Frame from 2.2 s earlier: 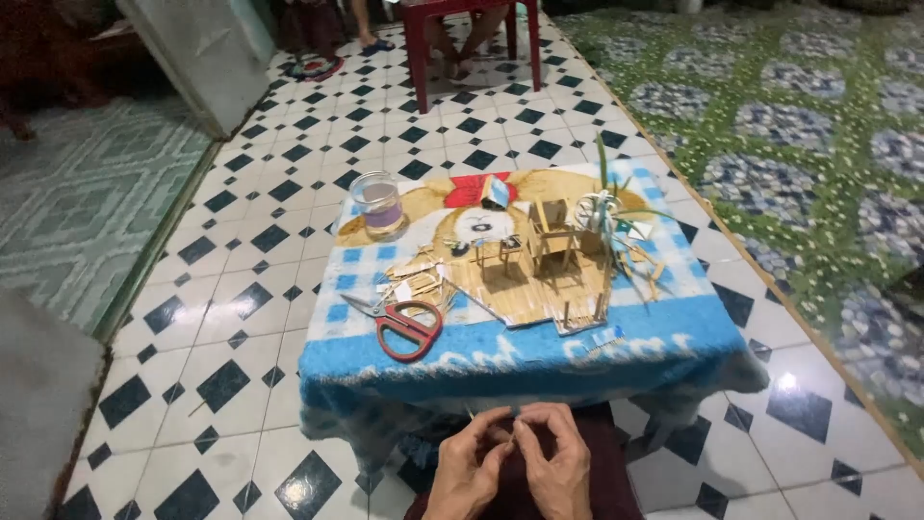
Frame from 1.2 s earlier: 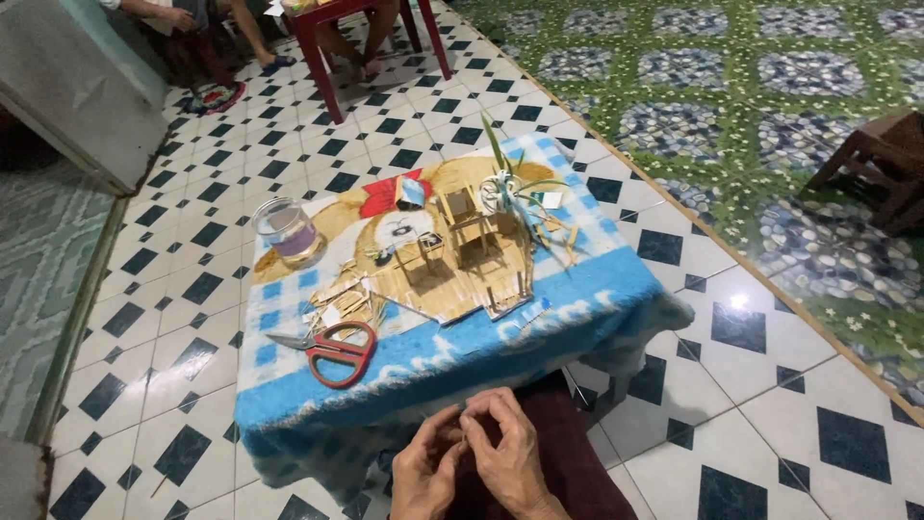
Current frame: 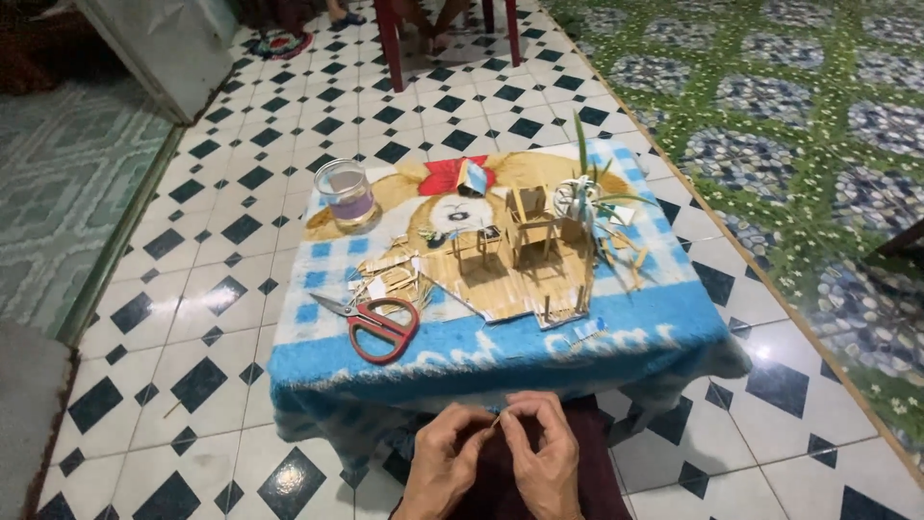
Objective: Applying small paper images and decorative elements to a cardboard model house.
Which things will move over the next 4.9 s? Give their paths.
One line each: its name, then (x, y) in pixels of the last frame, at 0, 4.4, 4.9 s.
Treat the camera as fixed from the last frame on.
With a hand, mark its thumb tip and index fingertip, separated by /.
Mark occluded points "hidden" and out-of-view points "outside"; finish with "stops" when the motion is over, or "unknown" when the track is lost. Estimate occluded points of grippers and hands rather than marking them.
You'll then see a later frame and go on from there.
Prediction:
left hand: (482, 432)/(495, 423) (410, 219)/(409, 217) (422, 256)/(425, 256)
right hand: (509, 413)/(506, 418) (475, 399)/(471, 384) (449, 335)/(456, 327)

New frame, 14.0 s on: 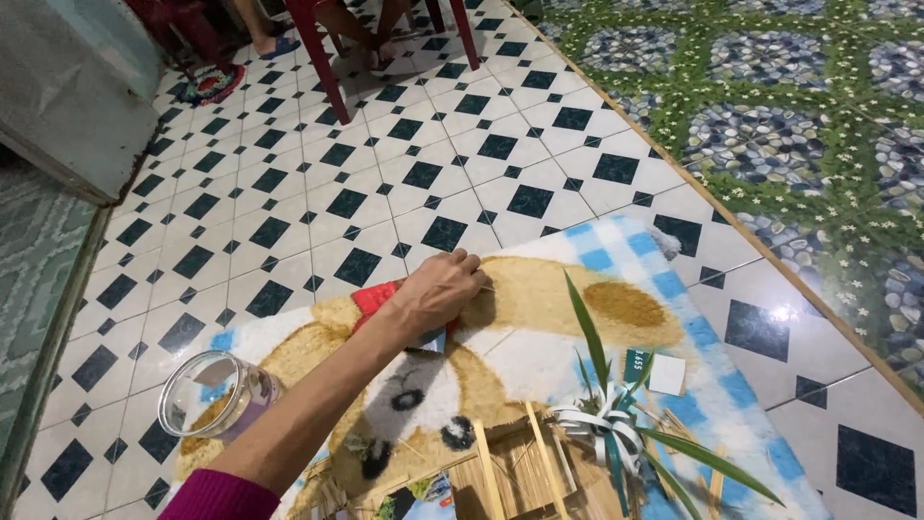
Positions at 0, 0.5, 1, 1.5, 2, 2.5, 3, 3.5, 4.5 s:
thin toothpick: hidden hidden (269, 414) outside outside outside outside stops
left hand: (475, 288)/(478, 277) (458, 287)/(460, 285) (272, 441)/(270, 449) outside outside outside outside/(210, 492) outside outside

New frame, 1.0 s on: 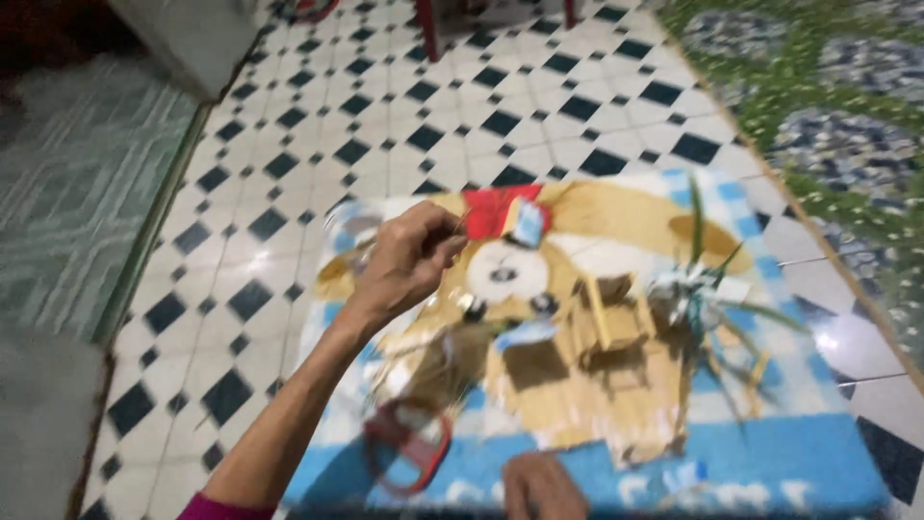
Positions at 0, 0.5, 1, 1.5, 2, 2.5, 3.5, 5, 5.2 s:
thin toothpick: (462, 221) (433, 411) (460, 491) (479, 469) (482, 458) (481, 457) (486, 455) (483, 455) (476, 460)
left hand: (460, 241)/(459, 245) (404, 408)/(402, 417) (396, 383)/(395, 356) (398, 376)/(399, 365) (372, 316)/(378, 290) (405, 413)/(413, 394) (468, 400)/(461, 400) (431, 422)/(440, 411) (407, 416)/(425, 399)
right hand: (509, 467)/(508, 476) (448, 441)/(447, 429) (477, 495)/(476, 482) (495, 478)/(496, 466) (493, 474)/(497, 460) (494, 476)/(497, 459) (497, 472)/(497, 459) (501, 454)/(498, 450) (484, 456)/(484, 450)

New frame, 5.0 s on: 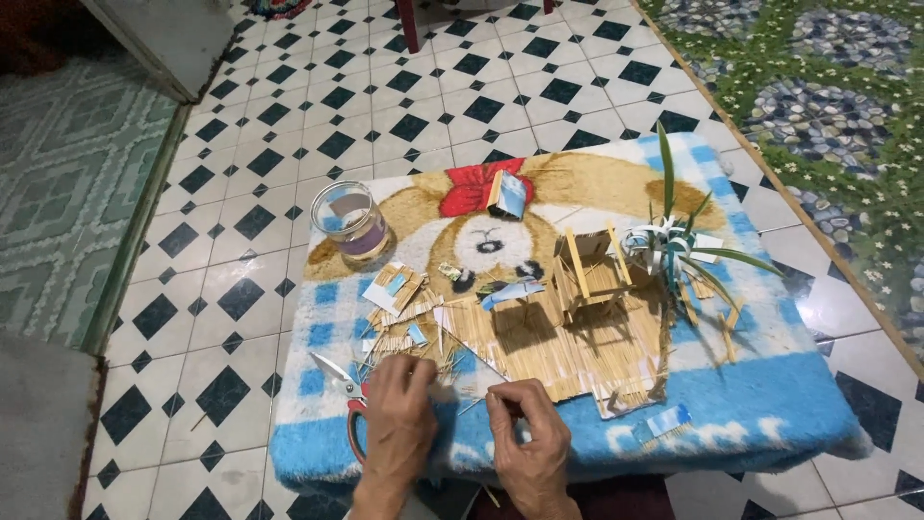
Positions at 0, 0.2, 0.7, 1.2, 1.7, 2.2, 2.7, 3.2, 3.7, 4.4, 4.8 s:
woven stick panel on white card: (391, 289) (391, 289) (391, 289) (404, 282) (393, 289) (366, 275) (375, 305) (483, 382) (514, 405) stops
small blue paper picture: (396, 283) (396, 283) (396, 283) (399, 281) (386, 277) (369, 273) (379, 302) (489, 379) (521, 404) (522, 404) (516, 399)
left hand: (424, 384)/(432, 372) (401, 381)/(417, 362) (405, 293)/(382, 273) (413, 294)/(390, 277) (389, 290)/(387, 251) (343, 276)/(325, 252) (348, 306)/(331, 285) (459, 390)/(443, 354) (493, 402)/(477, 375) (492, 401)/(476, 372) (483, 401)/(467, 372)
right hand: (491, 401)/(487, 398) (475, 406)/(475, 402) (474, 417)/(474, 405) (473, 411)/(476, 405) (474, 413)/(474, 406) (473, 419)/(473, 402) (600, 381)/(599, 358) (621, 282)/(608, 250) (602, 272)/(594, 257) (586, 290)/(573, 264) (595, 332)/(598, 300)

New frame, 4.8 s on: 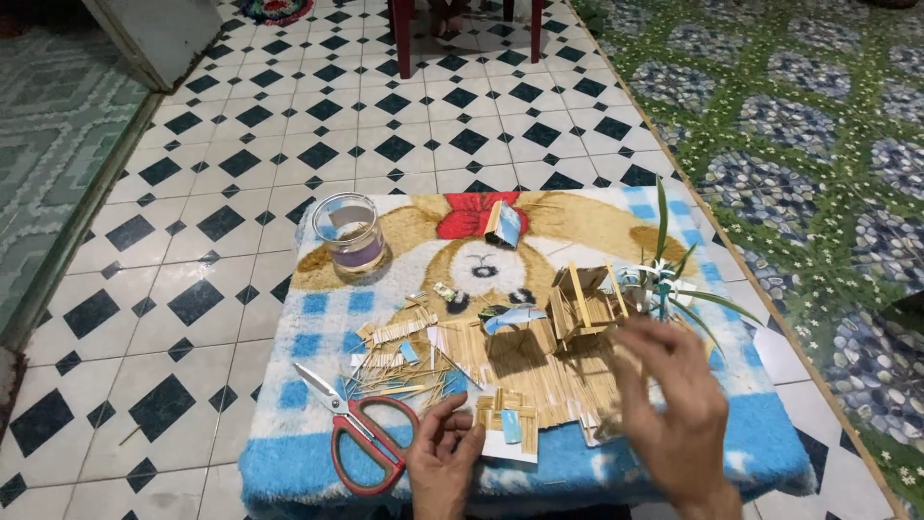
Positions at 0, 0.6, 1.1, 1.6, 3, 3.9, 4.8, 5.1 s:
woven stick panel on white card: (507, 426) (493, 431) (483, 423) (480, 426) (416, 434) outside outside outside
small blue paper picture: (511, 426) (502, 432) (488, 425) (496, 427) hidden hidden hidden hidden
left hand: (479, 426)/(462, 397) (466, 430)/(448, 398) (473, 427)/(460, 407) (474, 434)/(463, 416) (399, 447)/(386, 426) outside/(474, 492) outside/(479, 512) outside
right hand: (610, 363)/(614, 333) (522, 458)/(521, 460) (516, 449)/(529, 426) (494, 443)/(504, 428) (481, 440)/(473, 432) outside outside outside

